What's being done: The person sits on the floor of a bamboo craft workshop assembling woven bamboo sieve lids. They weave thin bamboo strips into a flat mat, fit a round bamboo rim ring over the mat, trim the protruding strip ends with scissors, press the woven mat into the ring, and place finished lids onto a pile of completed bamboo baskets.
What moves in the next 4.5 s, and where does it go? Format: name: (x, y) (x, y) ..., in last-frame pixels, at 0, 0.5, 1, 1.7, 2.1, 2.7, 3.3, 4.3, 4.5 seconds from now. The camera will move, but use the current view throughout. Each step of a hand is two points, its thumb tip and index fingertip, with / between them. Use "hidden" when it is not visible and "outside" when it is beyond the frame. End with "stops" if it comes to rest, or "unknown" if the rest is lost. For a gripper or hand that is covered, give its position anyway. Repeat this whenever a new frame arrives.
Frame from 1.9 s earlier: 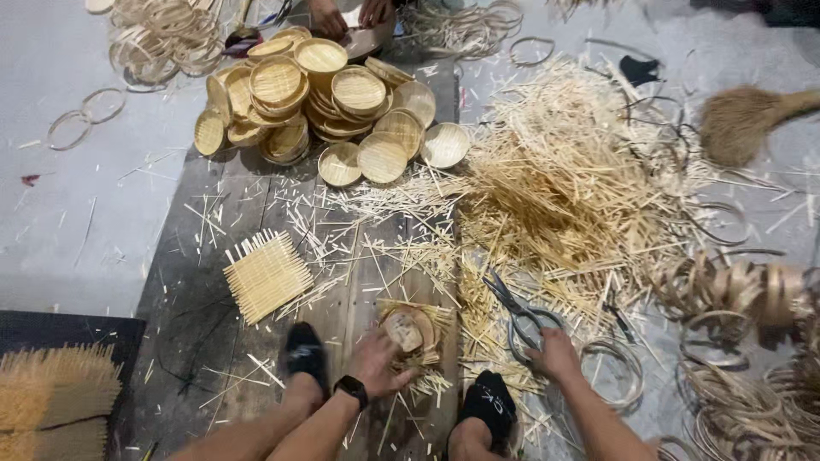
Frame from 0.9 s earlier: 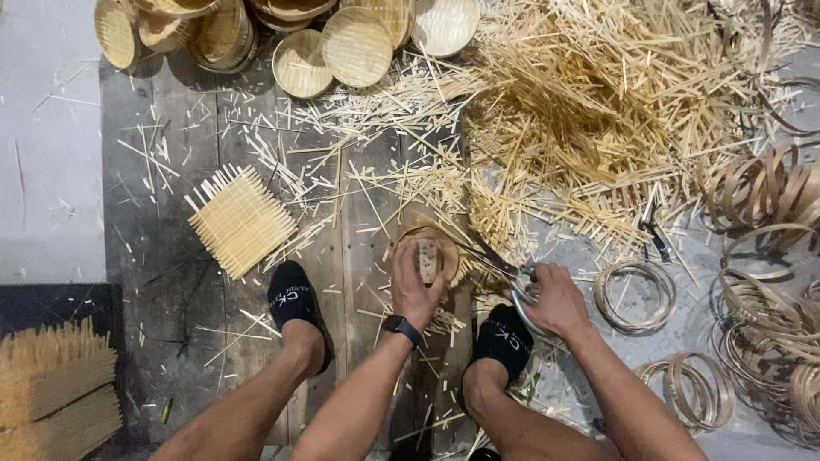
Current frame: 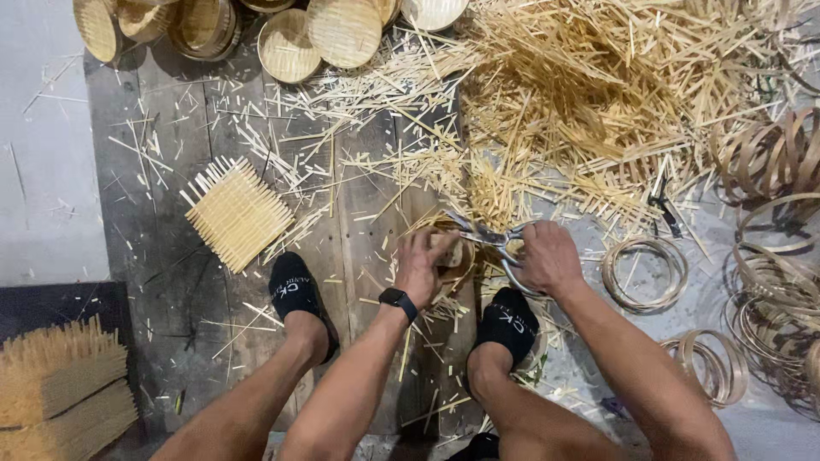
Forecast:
large metal scissors: (495, 239) (494, 241) (502, 243) (501, 246) (502, 245) (511, 235) (546, 220) (549, 214) (549, 214)
round wooden mold with block handle: (442, 250) (441, 253) (436, 254) (440, 259) (438, 255) (434, 250) (438, 257) (444, 265) (442, 278)
round woven bamboo lid: (441, 252) (439, 253) (435, 254) (438, 255) (437, 253) (435, 248) (438, 256) (445, 272) (442, 277)
left hand: (436, 269)/(455, 228) (450, 271)/(436, 228) (450, 275)/(428, 233) (433, 281)/(447, 244) (435, 277)/(447, 248) (448, 281)/(455, 261) (450, 277)/(430, 238) (418, 256)/(424, 257) (412, 284)/(416, 286)
right hand: (519, 260)/(534, 243) (514, 257)/(527, 242) (518, 258)/(529, 238) (514, 255)/(530, 246) (518, 253)/(533, 244) (523, 254)/(541, 234) (538, 242)/(576, 230) (479, 271)/(474, 279) (474, 282)/(473, 284)

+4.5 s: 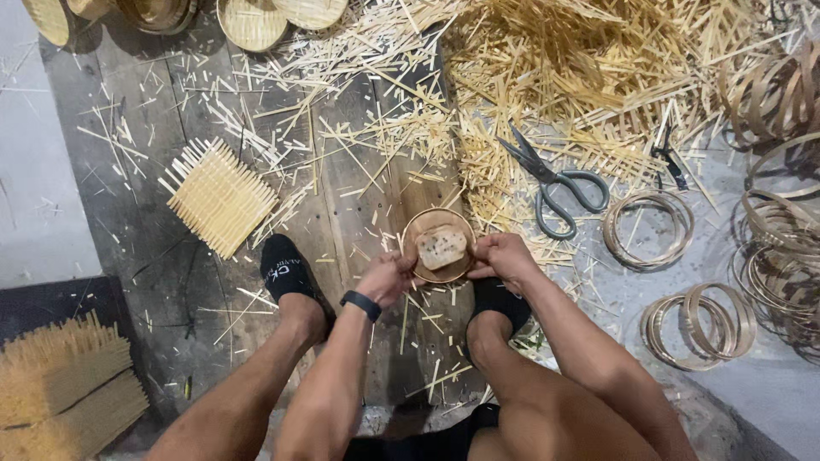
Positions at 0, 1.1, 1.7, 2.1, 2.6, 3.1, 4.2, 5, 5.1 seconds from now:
round wooden mold with block handle: (439, 246) (454, 239) (474, 227) (441, 231) (419, 219) (419, 219) (419, 219) hidden hidden
round woven bamboo lid: (438, 246) (438, 228) outside hidden hidden hidden hidden hidden hidden
woven bamboo mat: (220, 200) (220, 200) (220, 200) (220, 200) (213, 178) (100, 134) (61, 144) (402, 229) (408, 229)
left hand: (408, 254)/(414, 257) (425, 215)/(428, 217) (201, 62)/(242, 63) (422, 203)/(425, 203) (250, 208)/(230, 189) (155, 170)/(150, 164) (169, 162)/(167, 161) (410, 266)/(416, 254) (425, 286)/(426, 269)
right hand: (473, 248)/(471, 251) (442, 258)/(468, 235) (489, 231)/(482, 213) (468, 205)/(448, 209) (464, 236)/(462, 245) (479, 224)/(473, 231) (491, 208)/(482, 214) (472, 212)/(466, 208) (457, 221)/(461, 212)

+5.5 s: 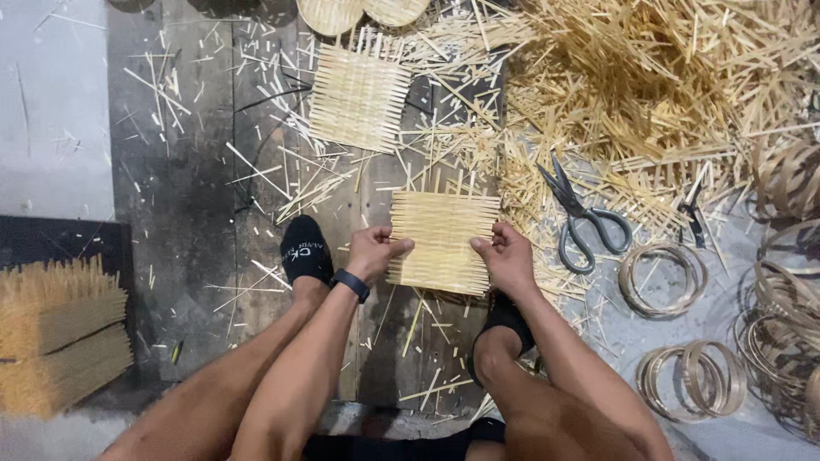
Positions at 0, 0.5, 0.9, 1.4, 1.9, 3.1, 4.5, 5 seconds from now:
woven bamboo mat: (442, 241) (454, 255) stops
bamboo rim ring: hidden hidden (654, 289) (617, 258) (489, 323) (453, 229) (447, 235) (446, 242)
left hand: (410, 242)/(404, 234) (398, 253)/(389, 245) (375, 232)/(355, 218) (556, 273)/(561, 248) (416, 158)/(437, 232) (415, 201)/(414, 198) (410, 225)/(405, 217) (411, 230)/(406, 223)
right hand: (474, 242)/(484, 233) (546, 251)/(562, 241) (643, 301)/(645, 298) (643, 274)/(642, 251) (458, 252)/(452, 243) (494, 221)/(500, 216) (480, 232)/(489, 227) (484, 234)/(488, 232)

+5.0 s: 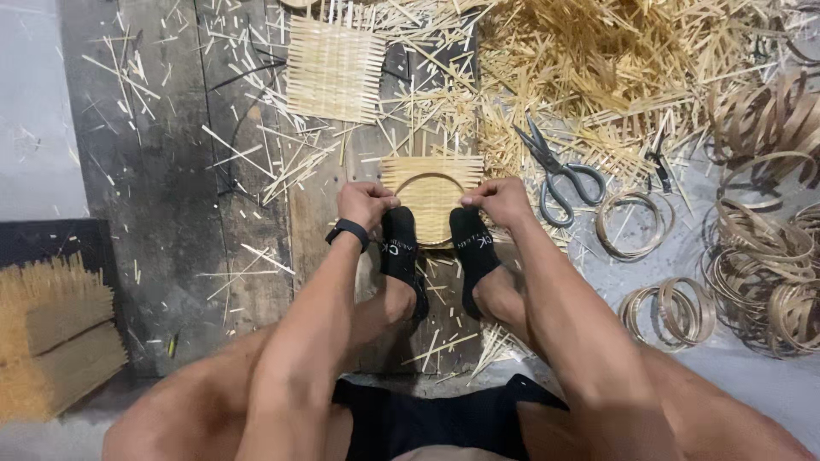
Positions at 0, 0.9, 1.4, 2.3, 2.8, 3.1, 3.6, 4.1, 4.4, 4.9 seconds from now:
large metal scissors: (556, 170) (556, 170) (556, 170) (548, 177) (537, 198) (530, 242) (507, 203) (487, 190) (497, 191) (481, 189)
round wooden mold with block handle: hidden hidden hidden (438, 199) (441, 176) (437, 185) (446, 194) (447, 194) (436, 190) (441, 199)
woven bamboo mat: (432, 199) (449, 202) (447, 196) (476, 201) (486, 148) (473, 164) (476, 170) (483, 171) (474, 165) (474, 176)
bamboo rim ring: (430, 209) (438, 218) (435, 218) (440, 195) (440, 176) (436, 183) (445, 191) (446, 193) (435, 189) (441, 198)
left hand: (396, 201)/(390, 194) (433, 174)/(426, 178) (424, 175)/(420, 186) (438, 237)/(449, 218) (439, 204)/(445, 163) (445, 208)/(436, 170) (451, 220)/(451, 181) (444, 219)/(454, 180) (458, 216)/(450, 182) (443, 228)/(455, 202)
right hand: (467, 198)/(470, 195) (463, 201)/(467, 205) (465, 181)/(469, 198) (562, 205)/(574, 195) (533, 231)/(549, 221) (519, 249)/(534, 244) (512, 218)/(539, 208) (510, 209)/(530, 197) stops

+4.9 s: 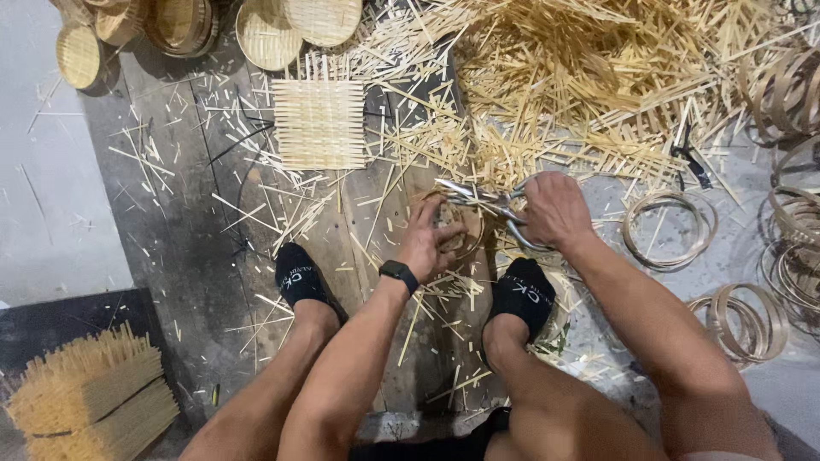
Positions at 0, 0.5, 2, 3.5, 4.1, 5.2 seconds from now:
large metal scissors: (495, 204) (496, 198) (504, 206) (564, 226) (555, 157) (555, 157)
round wooden mold with block handle: (448, 224) (446, 221) (440, 227) (444, 230) (453, 245) (456, 236)
woven bamboo mat: (448, 223) (448, 220) (442, 223) (444, 229) (452, 241) (456, 237)
bamboo rim ring: (448, 223) (448, 220) (442, 223) (444, 229) (452, 241) (456, 237)
left hand: (455, 254)/(463, 225) (445, 239)/(433, 196) (449, 249)/(429, 207) (453, 255)/(415, 205) (447, 209)/(446, 201) (429, 240)/(430, 239)
right hand: (525, 219)/(546, 203) (521, 218)/(540, 194) (518, 223)/(542, 202) (577, 215)/(576, 208) (525, 216)/(526, 195) (488, 242)/(492, 246)

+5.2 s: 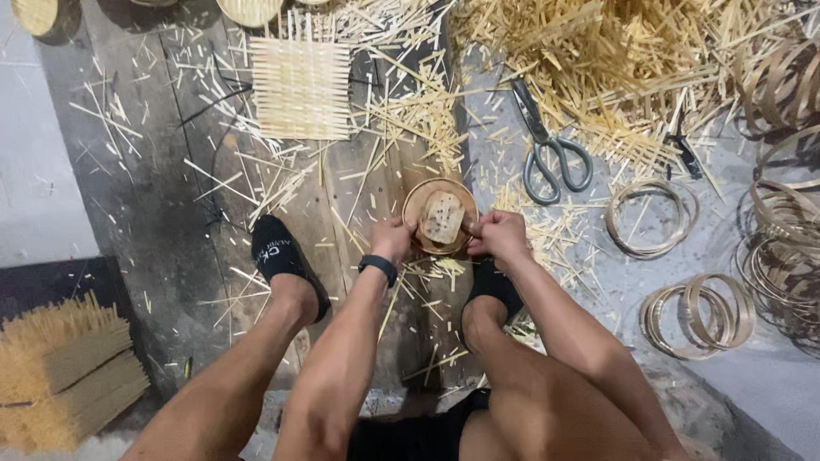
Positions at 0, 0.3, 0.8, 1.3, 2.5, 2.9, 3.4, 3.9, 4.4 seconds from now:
round wooden mold with block handle: (441, 216) (440, 217) (434, 214) (454, 207) (426, 220) (426, 222) (424, 217) (424, 209) (424, 209)
woven bamboo mat: (441, 218) (439, 218) (431, 215) (446, 190) outside outside outside outside hidden
woven bamboo mat: (300, 87) (300, 87) (300, 87) (300, 87) (300, 87) (304, 97) (307, 130) (222, 70) (203, 137)
bamboo rim ring: (441, 218) (439, 218) (431, 215) (446, 190) outside outside outside outside hidden
left hand: (413, 220)/(414, 219) (413, 232)/(424, 226) (409, 220)/(411, 221) (425, 182)/(429, 181) (373, 173)/(359, 145) (319, 154)/(311, 132) (329, 179)/(316, 144) (209, 99)/(209, 112) (246, 143)/(237, 147)
right hand: (472, 224)/(476, 228) (465, 232)/(469, 236) (469, 221)/(471, 224) (471, 206)/(466, 214) (445, 222)/(447, 204) (451, 230)/(453, 244) (452, 229)/(454, 247) (456, 229)/(458, 246) (457, 224)/(456, 237)

